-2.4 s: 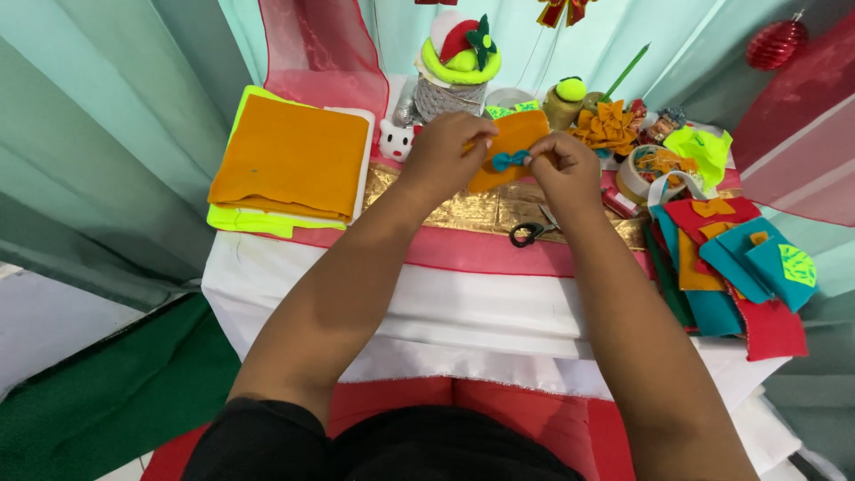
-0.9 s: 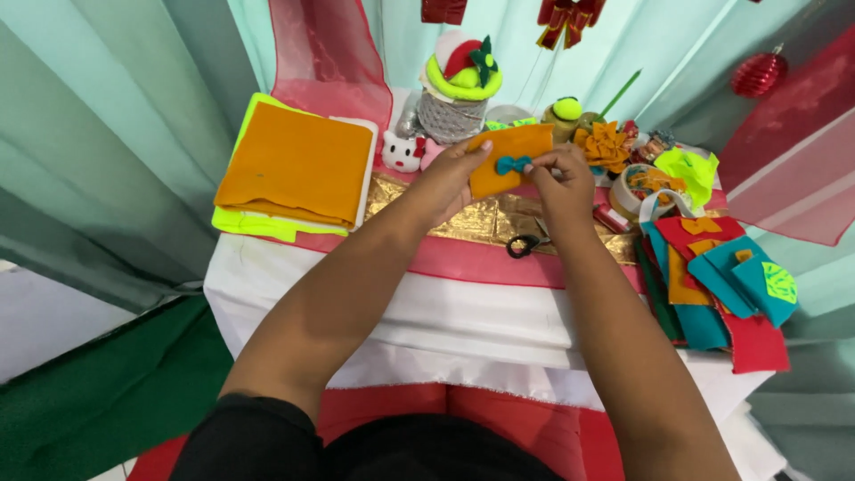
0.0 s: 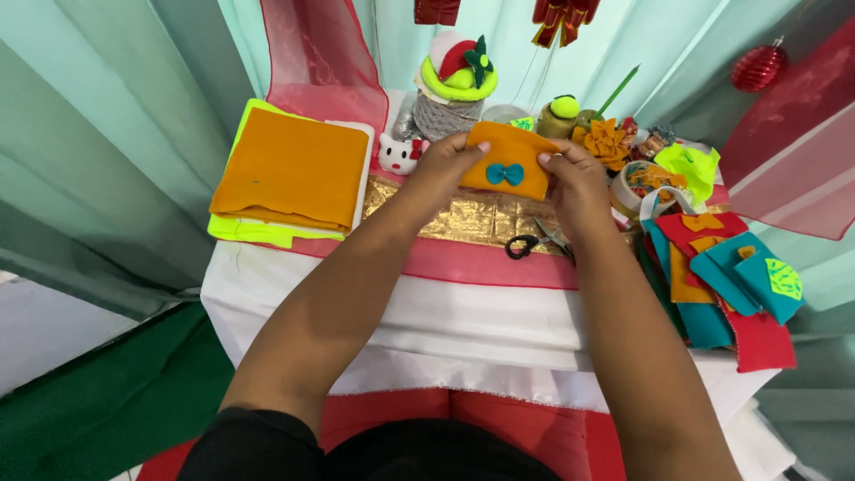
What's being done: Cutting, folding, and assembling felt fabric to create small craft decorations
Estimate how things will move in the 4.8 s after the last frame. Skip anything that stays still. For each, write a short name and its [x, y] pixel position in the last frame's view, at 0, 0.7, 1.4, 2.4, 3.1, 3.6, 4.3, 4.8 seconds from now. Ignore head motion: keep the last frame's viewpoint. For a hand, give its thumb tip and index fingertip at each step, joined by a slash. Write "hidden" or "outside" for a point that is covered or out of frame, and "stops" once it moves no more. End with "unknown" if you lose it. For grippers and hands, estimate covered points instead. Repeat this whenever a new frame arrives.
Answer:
orange felt pouch with teal bow: [509, 162] [520, 181] [528, 194] [521, 209] [528, 212] [507, 152] [508, 156] [501, 160]
left hand: [489, 145]/[491, 135] [486, 163]/[499, 152] [502, 182]/[506, 181] [517, 193]/[524, 177] [519, 222]/[539, 187] [503, 177]/[501, 120] [491, 155]/[504, 118] [494, 156]/[508, 116]
right hand: [538, 153]/[537, 141] [562, 157]/[554, 149] [554, 159]/[558, 157] [533, 166]/[540, 138] [530, 168]/[539, 139] [527, 164]/[535, 151] [517, 170]/[518, 146] [510, 170]/[517, 155]

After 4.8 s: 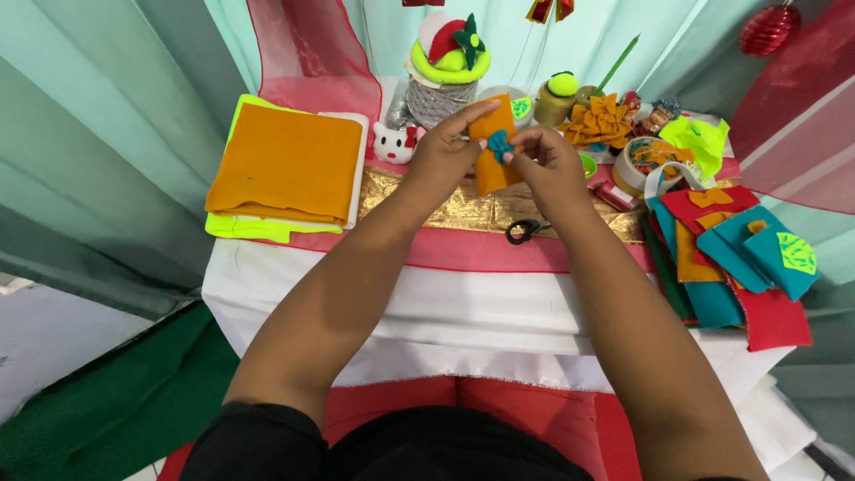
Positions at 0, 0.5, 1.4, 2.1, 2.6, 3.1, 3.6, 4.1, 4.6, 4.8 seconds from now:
orange felt pouch with teal bow: [494, 144] [493, 144] [495, 144] [498, 143] [499, 145] [501, 145] [485, 143] [495, 155] [521, 132] [513, 135]
left hand: [487, 140]/[499, 97] [480, 140]/[494, 94] [489, 146]/[494, 97] [489, 146]/[495, 100] [488, 147]/[493, 99] [498, 149]/[493, 98] [489, 138]/[467, 77] [498, 147]/[475, 80] [472, 132]/[485, 99] [483, 141]/[486, 107]
right hand: [505, 154]/[512, 138] [510, 152]/[510, 146] [510, 151]/[517, 155] [515, 149]/[519, 153] [514, 148]/[520, 152] [519, 149]/[525, 150] [507, 148]/[519, 143] [505, 153]/[511, 159] [533, 131]/[539, 140] [521, 140]/[532, 148]

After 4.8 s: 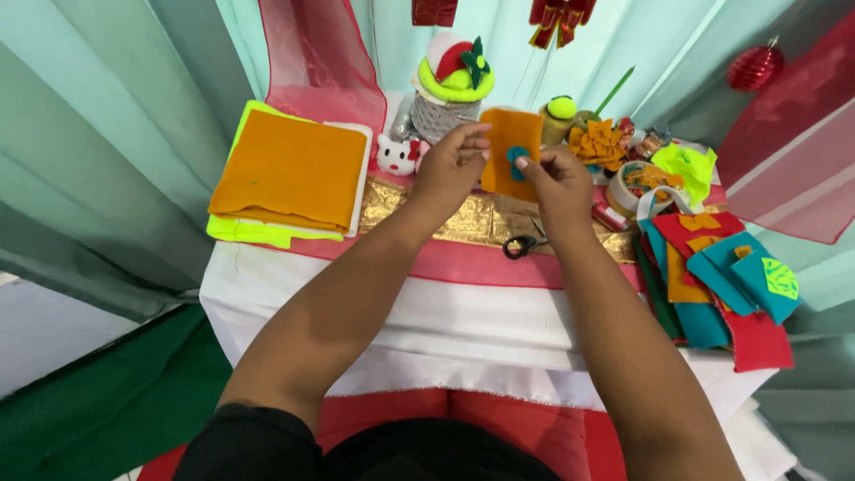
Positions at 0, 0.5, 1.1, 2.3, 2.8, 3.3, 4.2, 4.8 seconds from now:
orange felt pouch with teal bow: [513, 154] [509, 156] [498, 161] [485, 153] [483, 155] [479, 153] [485, 160] [485, 165]
left hand: [484, 158]/[488, 126] [494, 157]/[486, 137] [514, 161]/[506, 153] [498, 152]/[492, 142] [497, 149]/[494, 145] [494, 142]/[492, 144] [496, 152]/[493, 152] [487, 156]/[485, 149]
right hand: [521, 159]/[530, 167] [518, 159]/[522, 163] [508, 163]/[513, 164] [490, 178]/[497, 173] [488, 179]/[494, 175] [488, 184]/[497, 175] [510, 171]/[511, 170] [510, 174]/[508, 174]

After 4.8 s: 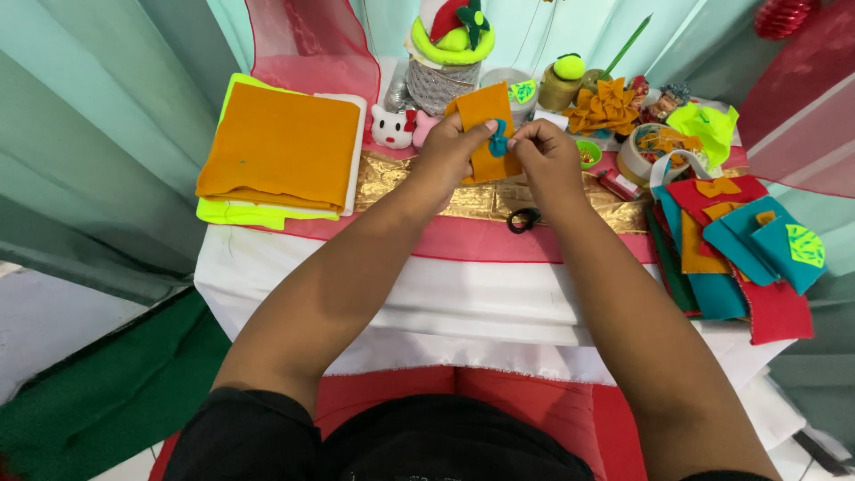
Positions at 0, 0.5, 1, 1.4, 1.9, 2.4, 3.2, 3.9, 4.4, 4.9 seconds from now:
orange felt pouch with teal bow: [488, 134] [486, 134] [484, 129] [482, 130] [481, 142] [477, 137] [469, 185] [458, 154] stops
sewing needle with thread: [508, 140] [507, 142] [547, 118] [569, 108] [597, 96] hidden hidden hidden hidden hidden
left hand: [490, 124]/[488, 117] [493, 126]/[490, 122] [494, 119]/[488, 113] [495, 118]/[490, 111] [496, 128]/[490, 116] [493, 123]/[486, 113] [481, 178]/[470, 169] [461, 140]/[458, 145] [485, 144]/[490, 146] [492, 154]/[497, 154]
right hand: [515, 143]/[513, 143] [512, 144]/[513, 142] [554, 119]/[549, 115] [500, 141]/[505, 126] [615, 97]/[600, 99] [632, 102]/[623, 108] [550, 189]/[546, 189] [557, 184]/[552, 186] [553, 192]/[544, 187] [556, 179]/[547, 180]

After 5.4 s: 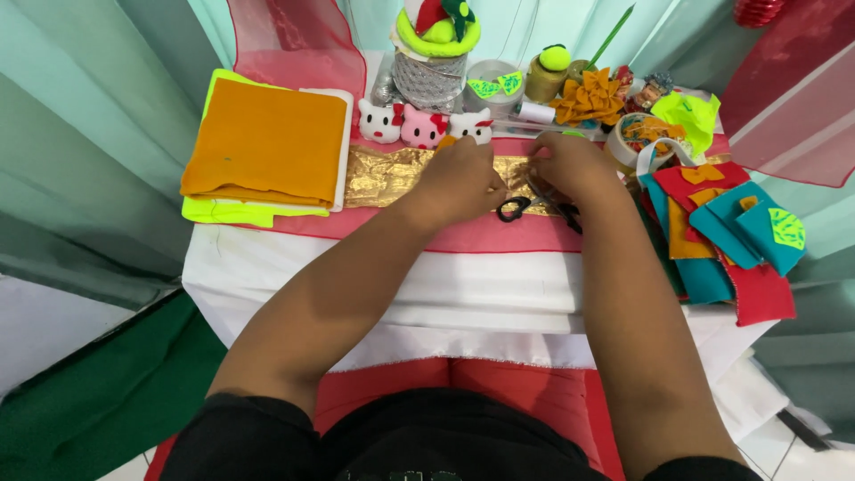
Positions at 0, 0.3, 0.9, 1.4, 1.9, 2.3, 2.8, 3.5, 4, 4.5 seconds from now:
sewing needle with thread: hidden hidden hidden hidden hidden hidden [502, 149] [493, 129] [492, 121] [497, 134]
left hand: [504, 192]/[490, 195] [498, 197]/[485, 198] [496, 197]/[484, 201] [498, 197]/[486, 204] [494, 198]/[482, 203] [495, 197]/[486, 206] [494, 154]/[502, 153] [492, 127]/[498, 121] [492, 126]/[489, 128] [494, 143]/[489, 143]
right hand: [536, 167]/[529, 156] [540, 167]/[534, 164] [543, 175]/[527, 175] [543, 165]/[540, 167] [540, 168]/[539, 168] [547, 171]/[530, 166] [523, 122]/[518, 112] [503, 132]/[506, 126] [519, 138]/[515, 118] [507, 134]/[511, 122]

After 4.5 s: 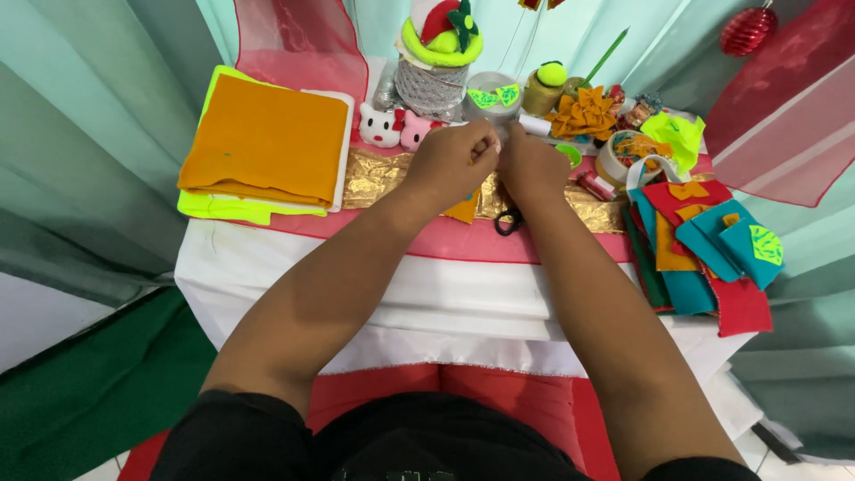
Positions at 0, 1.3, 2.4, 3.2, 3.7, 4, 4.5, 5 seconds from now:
right hand: [506, 145]/[510, 134] [569, 108]/[563, 108] [559, 122]/[560, 117] [515, 145]/[513, 146] [517, 147]/[512, 147] [516, 146]/[512, 147] [512, 146]/[509, 146] [505, 142]/[502, 141]

